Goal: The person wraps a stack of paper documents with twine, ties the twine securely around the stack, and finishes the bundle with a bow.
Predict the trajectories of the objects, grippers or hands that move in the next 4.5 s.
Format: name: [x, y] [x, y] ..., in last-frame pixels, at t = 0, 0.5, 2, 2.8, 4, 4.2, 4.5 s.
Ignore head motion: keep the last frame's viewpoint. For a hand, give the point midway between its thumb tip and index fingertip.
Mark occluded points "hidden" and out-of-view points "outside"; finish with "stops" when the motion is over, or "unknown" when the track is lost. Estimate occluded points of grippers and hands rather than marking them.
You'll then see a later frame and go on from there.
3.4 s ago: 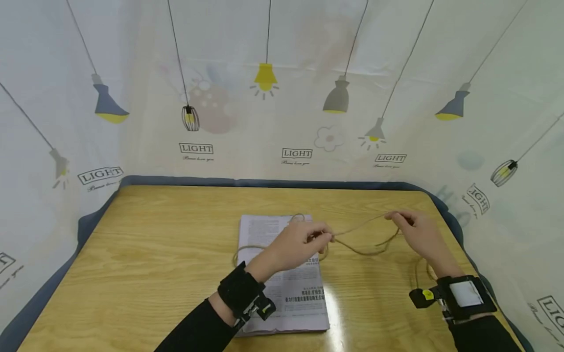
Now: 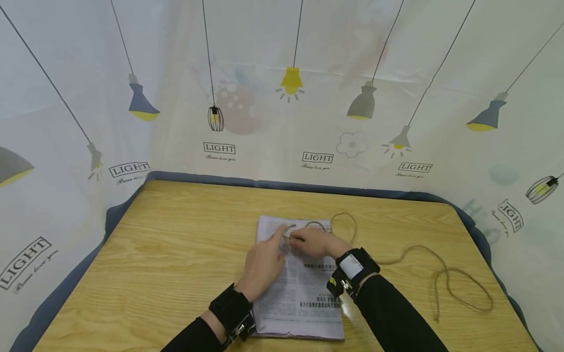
length of brown twine: [330, 233] [336, 232] [311, 254] [301, 257] [300, 250] stops
left hand: [284, 236] [291, 237] [249, 258] [237, 259] [231, 276] [217, 283] [245, 267]
right hand: [293, 241] [300, 231] [358, 249] [362, 247] [347, 241] [347, 241] [341, 242]

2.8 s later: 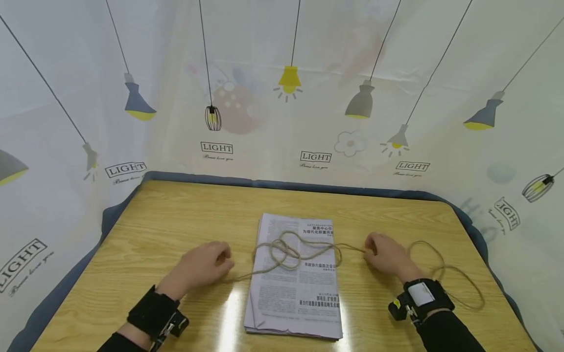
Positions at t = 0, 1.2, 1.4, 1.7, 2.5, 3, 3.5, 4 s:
left hand: [236, 259] [229, 276] [216, 284] [244, 267] [256, 269] [210, 266] [193, 265] [258, 263]
right hand: [360, 246] [345, 240] [345, 241] [339, 241] [341, 236] [345, 241] [342, 248] [335, 246]

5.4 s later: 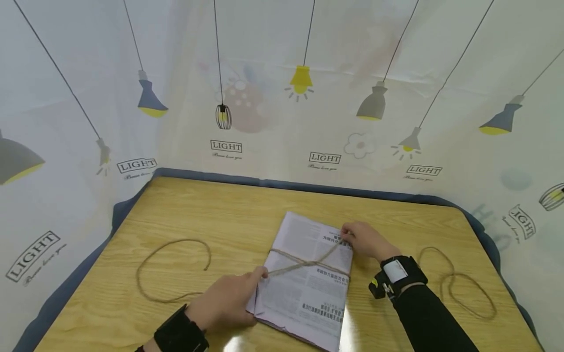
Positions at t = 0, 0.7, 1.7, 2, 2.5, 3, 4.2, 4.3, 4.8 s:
stack of printed papers: [306, 277] [307, 261] stops
length of brown twine: [308, 263] [317, 255] [309, 259] [308, 259] [308, 258] [307, 259] [309, 261] stops
left hand: [263, 291] [253, 232] [245, 242] [243, 243] [245, 241] [247, 242] [254, 240] [254, 241] [259, 241]
right hand: [341, 234] [357, 267] [347, 257] [352, 259] [354, 263] [350, 263] [348, 259] [348, 258] [351, 253]

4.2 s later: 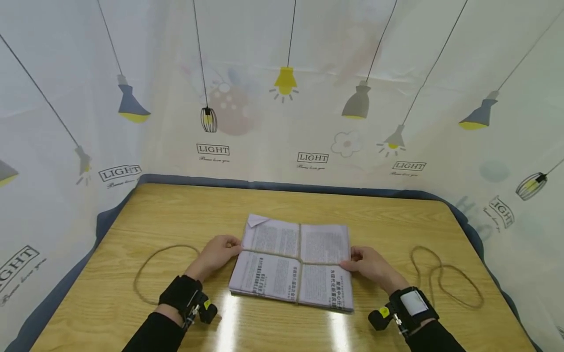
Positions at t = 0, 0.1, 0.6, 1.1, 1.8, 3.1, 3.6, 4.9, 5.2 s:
stack of printed papers: [294, 261] [295, 262] [297, 261] [298, 265] [309, 234] [297, 264] stops
length of brown twine: [300, 261] [301, 262] [304, 260] [303, 265] [311, 229] [299, 260] stops
left hand: [245, 243] [245, 244] [250, 244] [249, 254] [248, 229] [231, 250] [221, 251] [213, 250] [186, 247]
right hand: [339, 257] [339, 256] [341, 251] [343, 252] [355, 228] unknown

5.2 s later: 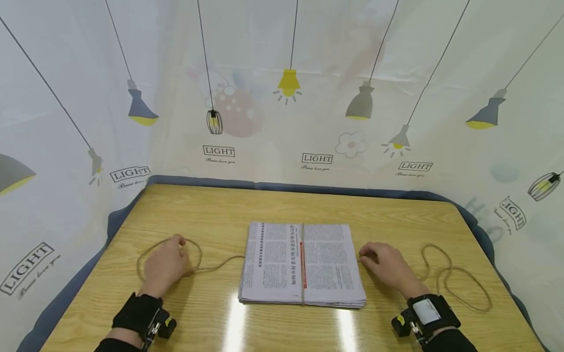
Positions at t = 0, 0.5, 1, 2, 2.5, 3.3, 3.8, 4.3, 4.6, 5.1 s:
length of brown twine: [303, 261] [303, 260] [303, 260] [302, 256] [302, 252] [303, 246] [302, 246] [303, 233] stops
left hand: [192, 246] [205, 256] [215, 221] [273, 227] [269, 230] [266, 233] [273, 233] [264, 240] [258, 241] [254, 245]
right hand: [357, 253] [355, 252] [360, 243] [291, 226] [300, 224] [305, 228] [303, 224] [363, 201] [386, 207] [393, 206]

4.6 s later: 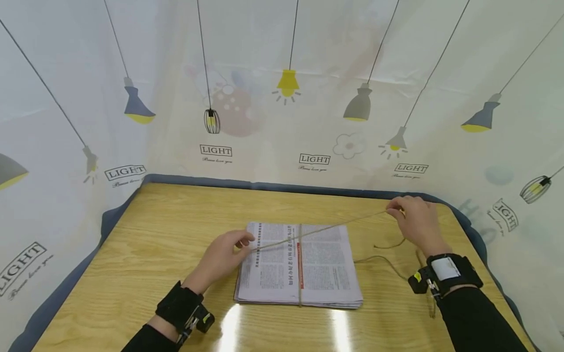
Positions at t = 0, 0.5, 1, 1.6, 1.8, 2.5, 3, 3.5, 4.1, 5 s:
length of brown twine: [301, 237] [302, 236] [301, 246] [302, 248] [301, 247] [302, 249] [302, 248] [313, 246] [334, 242] [340, 243]
left hand: [255, 242] [250, 245] [251, 248] [253, 247] [253, 246] [256, 245] [255, 245] [254, 243] [284, 229] [317, 224]
right hand: [382, 209] [389, 207] [387, 240] [405, 235] [415, 244] [412, 256] [435, 255] unknown

